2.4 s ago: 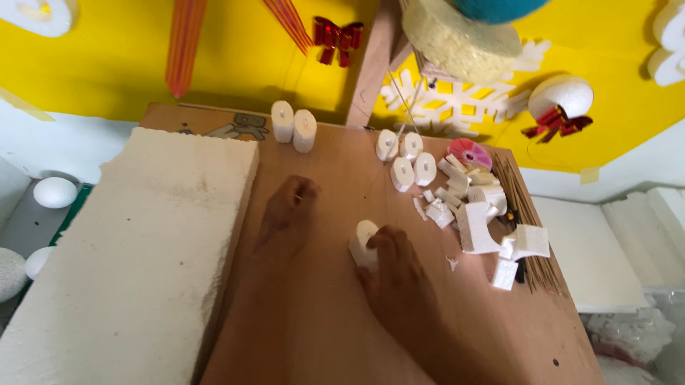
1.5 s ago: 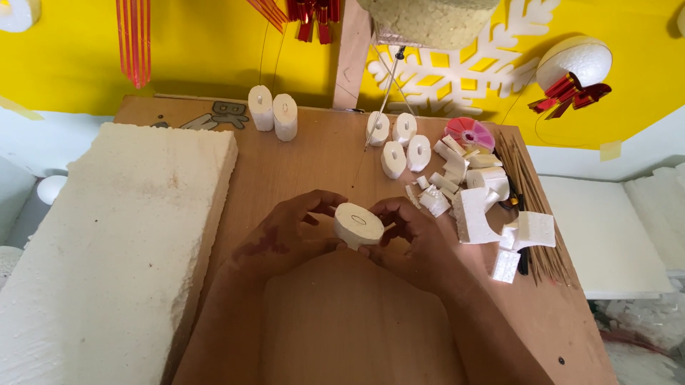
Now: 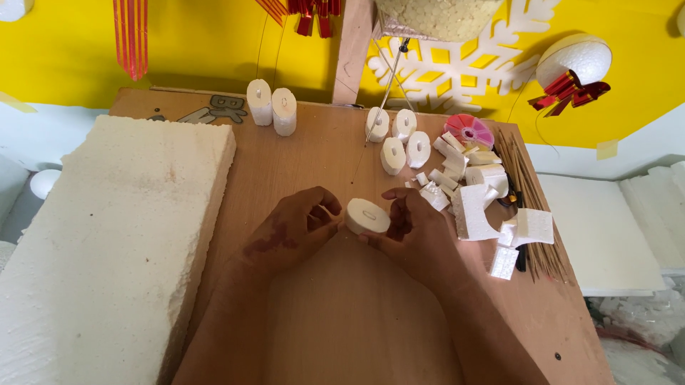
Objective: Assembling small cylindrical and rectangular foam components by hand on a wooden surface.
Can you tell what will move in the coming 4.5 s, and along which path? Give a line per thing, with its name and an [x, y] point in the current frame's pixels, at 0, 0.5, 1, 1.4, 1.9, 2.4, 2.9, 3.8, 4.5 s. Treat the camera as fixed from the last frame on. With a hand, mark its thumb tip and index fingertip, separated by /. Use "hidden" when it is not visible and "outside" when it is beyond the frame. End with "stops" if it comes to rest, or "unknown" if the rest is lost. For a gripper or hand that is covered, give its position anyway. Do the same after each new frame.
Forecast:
white oval foam cylinder with a drawn zero: [366, 218] [356, 208] [358, 200] [360, 197] [360, 195] stops
left hand: [340, 223]/[343, 206] [347, 228]/[349, 185] [347, 221]/[347, 186] [349, 216]/[344, 187] [348, 215]/[343, 186] stops
right hand: [368, 238]/[385, 201] [363, 233]/[371, 201] [367, 222]/[374, 194] [366, 219]/[374, 191] [369, 218]/[374, 190] [369, 218]/[374, 189] [368, 215]/[373, 187] stops

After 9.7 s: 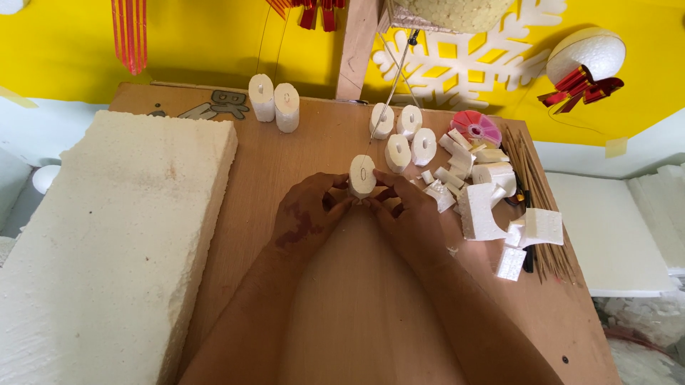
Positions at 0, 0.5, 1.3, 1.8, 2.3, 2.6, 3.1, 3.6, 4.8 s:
left hand: [349, 197]/[343, 177] [351, 195]/[343, 177] [349, 193]/[343, 175] [350, 193]/[343, 175] [351, 192]/[343, 175] [352, 191]/[344, 174] [350, 192]/[343, 175] [335, 191]/[348, 182] [352, 189]/[345, 163]

